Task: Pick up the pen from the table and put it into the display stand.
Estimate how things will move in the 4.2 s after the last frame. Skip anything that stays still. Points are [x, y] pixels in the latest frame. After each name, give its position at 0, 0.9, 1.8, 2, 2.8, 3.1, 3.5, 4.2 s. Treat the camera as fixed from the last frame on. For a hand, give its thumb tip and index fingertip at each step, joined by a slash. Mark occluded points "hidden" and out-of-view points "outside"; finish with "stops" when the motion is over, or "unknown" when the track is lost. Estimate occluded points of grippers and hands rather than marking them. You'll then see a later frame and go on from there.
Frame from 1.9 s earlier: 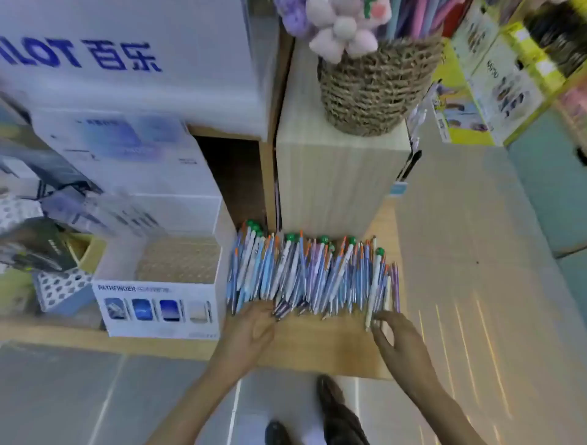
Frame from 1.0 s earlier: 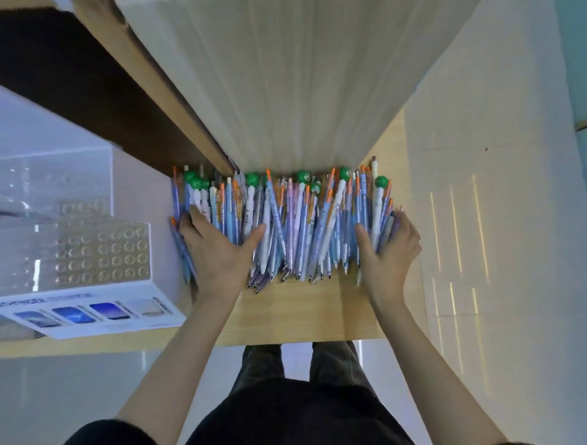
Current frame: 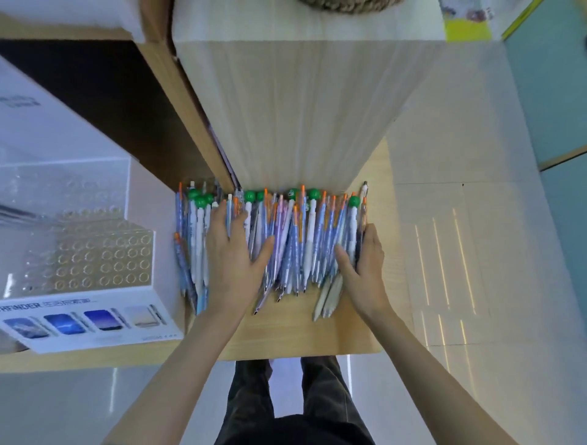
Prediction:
pile of assorted pens: [275, 246] [278, 242] [274, 251] [273, 252] [279, 251] [278, 249] [277, 247] [248, 247]
white pen with green ball top: [353, 234] [353, 231] [366, 249] [367, 249] [367, 249] [367, 248] [359, 244] [310, 243]
left hand: [270, 233]/[243, 205] [234, 205]/[223, 197] [206, 326]/[200, 326] [208, 333]/[212, 342] [227, 295]/[212, 281] [245, 264]/[217, 252] [225, 213]/[208, 193] [226, 231]/[214, 203]
right hand: [338, 241]/[355, 227] [347, 218]/[359, 196] [350, 253]/[367, 219] [352, 252]/[368, 218] [348, 251]/[368, 217] [349, 251]/[364, 221] [336, 237]/[353, 213] [297, 241]/[313, 214]

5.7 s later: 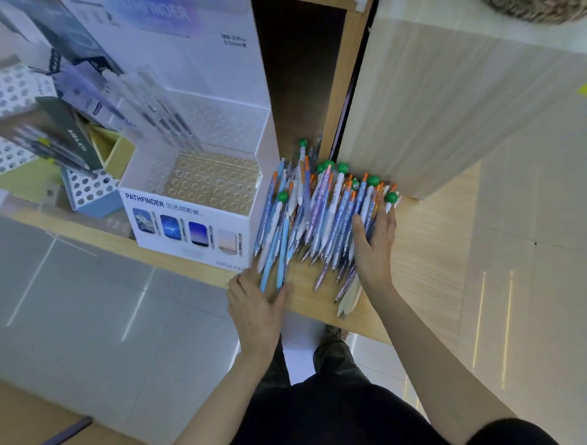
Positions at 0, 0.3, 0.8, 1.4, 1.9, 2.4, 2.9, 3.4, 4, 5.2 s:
pile of assorted pens: [323, 220] [322, 222] [324, 220] [338, 227] [331, 224] [339, 222] stops
handful of assorted pens: hidden hidden hidden hidden hidden [300, 175] [317, 187] [324, 198] [369, 291] [330, 199]
white pen with green ball top: [382, 225] [382, 225] [384, 225] [389, 248] [389, 225] [405, 248] [405, 248] [401, 247] [440, 262] [422, 230]
white pen with green ball top: hidden hidden hidden hidden hidden hidden hidden hidden [369, 276] [332, 216]
left hand: [291, 283]/[252, 271] [278, 279]/[261, 262] [286, 273]/[266, 248] [322, 171]/[301, 167] [310, 189]/[293, 174] [305, 185]/[293, 176] [339, 189]/[336, 185] [343, 218]/[329, 204] [379, 302]/[354, 285] [338, 209]/[338, 206]
right hand: [358, 215]/[381, 195] [359, 215]/[381, 196] [362, 217]/[382, 196] [395, 227]/[419, 214] [376, 212]/[402, 198] [407, 253]/[432, 239] [369, 223]/[347, 218] [405, 277]/[417, 283] [424, 270]/[428, 283] [392, 227]/[395, 242]

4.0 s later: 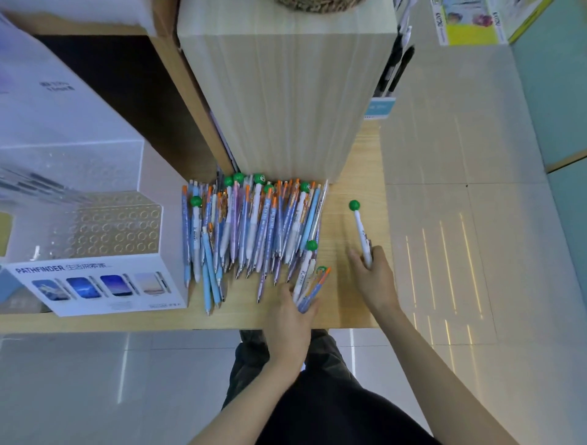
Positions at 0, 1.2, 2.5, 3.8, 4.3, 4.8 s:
handful of assorted pens: [307, 284] [234, 212] [269, 223] [91, 274] outside outside
white pen with green ball top: [362, 237] [341, 212] [342, 218] [184, 218] [22, 254] outside
white pen with green ball top: hidden hidden hidden [96, 249] outside outside
white pen with green ball top: hidden [235, 199] hidden [63, 243] outside outside
white pen with green ball top: [304, 271] [241, 228] [272, 223] [88, 287] outside outside
left hand: [318, 292]/[293, 283] [246, 219]/[244, 216] [280, 224]/[258, 236] [146, 284]/[147, 261] [2, 312]/outside outside
right hand: [350, 249]/[358, 259] [314, 217]/[321, 230] [323, 226]/[319, 227] [150, 236]/[153, 261] outside outside

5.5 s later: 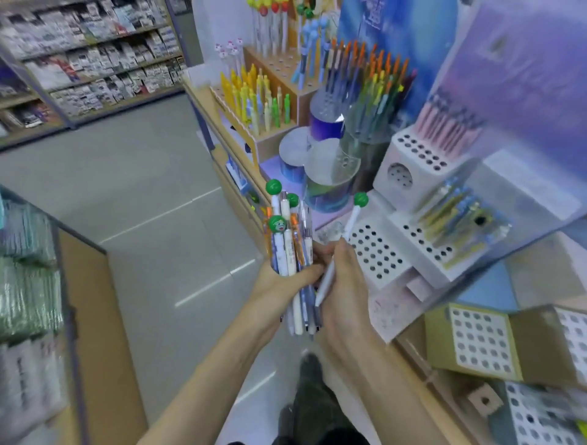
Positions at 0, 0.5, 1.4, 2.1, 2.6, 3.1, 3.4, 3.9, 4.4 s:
handful of assorted pens: [292, 261] [221, 119] [229, 34] [241, 26] [243, 24] [243, 47] [243, 36] [241, 31] [245, 36]
white pen with green ball top: [341, 250] [266, 114] [276, 8] [291, 37] [288, 26] stops
white pen with green ball top: [297, 243] [223, 107] [237, 28] [249, 21] [252, 20] [256, 45] [260, 36] [262, 33] [272, 44]
white pen with green ball top: [279, 229] [208, 94] [236, 18] [248, 8] [251, 5] [260, 30] [259, 16] [253, 8] [258, 16]
white pen with green ball top: [284, 271] [215, 123] [223, 38] [233, 29] [235, 26] [237, 46] [238, 35] [235, 30] [240, 34]
left hand: [317, 270]/[318, 254] [247, 123]/[241, 115] [237, 39]/[238, 47] [246, 35]/[250, 28] [248, 32]/[250, 26] [245, 54]/[252, 56] [244, 43]/[256, 43] [242, 37]/[257, 39] [245, 40]/[259, 45]
right hand: [331, 246]/[309, 254] [262, 108]/[257, 112] [280, 5]/[276, 7] [293, 34]/[289, 40] [288, 23]/[291, 28] [275, 28]/[275, 28] [280, 16]/[277, 14] [281, 9]/[283, 12] [270, 35]/[278, 30]

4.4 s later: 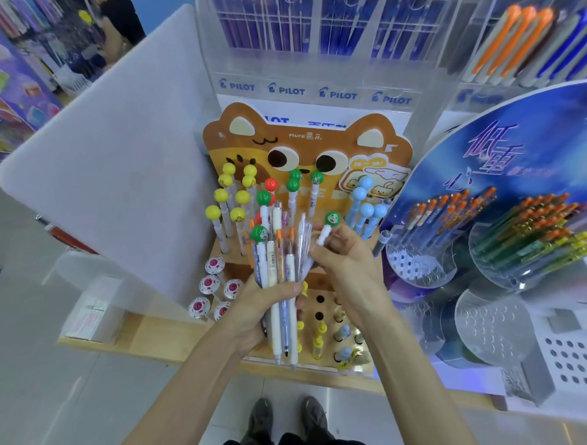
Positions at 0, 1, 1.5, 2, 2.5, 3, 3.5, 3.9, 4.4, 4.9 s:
handful of assorted pens: [279, 280] [274, 258] [265, 261] [264, 263] [284, 292] [259, 292] [254, 291] [259, 293] [268, 288] [279, 285]
white pen with green ball top: [314, 252] [309, 236] [318, 207] [311, 208] stops
white pen with green ball top: [267, 234] [262, 215] [257, 224] [256, 226] [296, 239] [304, 211] [287, 225] stops
white pen with green ball top: [266, 283] [264, 264] [255, 270] [254, 273] [272, 295] [248, 297] [244, 294] [255, 289] [269, 278] [287, 273]
left hand: [309, 294]/[307, 271] [299, 253]/[291, 239] [292, 265]/[288, 254] [288, 269]/[289, 267] [312, 310]/[310, 299] [291, 307]/[281, 297] [281, 300]/[275, 294] [288, 301]/[275, 303] [297, 305]/[290, 296] [312, 306]/[300, 287]
right hand: [307, 245]/[307, 229] [309, 222]/[320, 213] [322, 200]/[320, 194] [312, 207]/[315, 199] [297, 206]/[298, 219] [315, 182]/[314, 183] [283, 208]/[290, 207] [251, 247]/[260, 232] [269, 230]/[278, 243] [293, 226]/[298, 232]

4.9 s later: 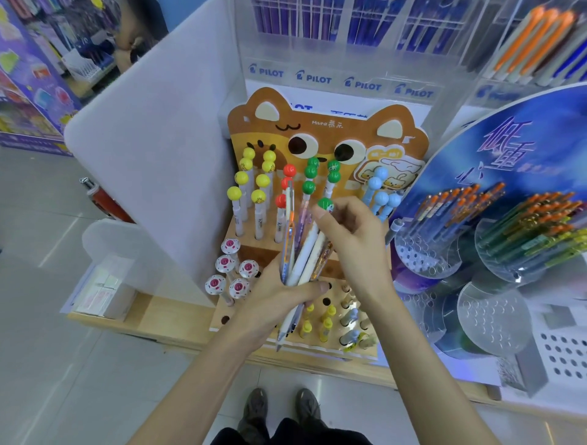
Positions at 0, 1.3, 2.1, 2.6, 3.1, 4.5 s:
handful of assorted pens: [297, 264] [304, 285] [283, 278] [295, 280] [374, 305] [414, 308]
white pen with green ball top: [304, 254] [347, 194] [325, 210] stops
blue pen with orange top: hidden hidden [294, 276] [304, 277] [404, 313] [470, 290]
left hand: [327, 285]/[317, 267] [326, 294]/[325, 282] [304, 279]/[307, 270] [316, 279]/[319, 275] [393, 298]/[395, 290] [430, 299]/[428, 295]
right hand: [314, 208]/[319, 214] [371, 165]/[379, 163] [326, 197]/[333, 189] [310, 242]/[315, 234] [417, 287]/[433, 286] [474, 280]/[483, 281]

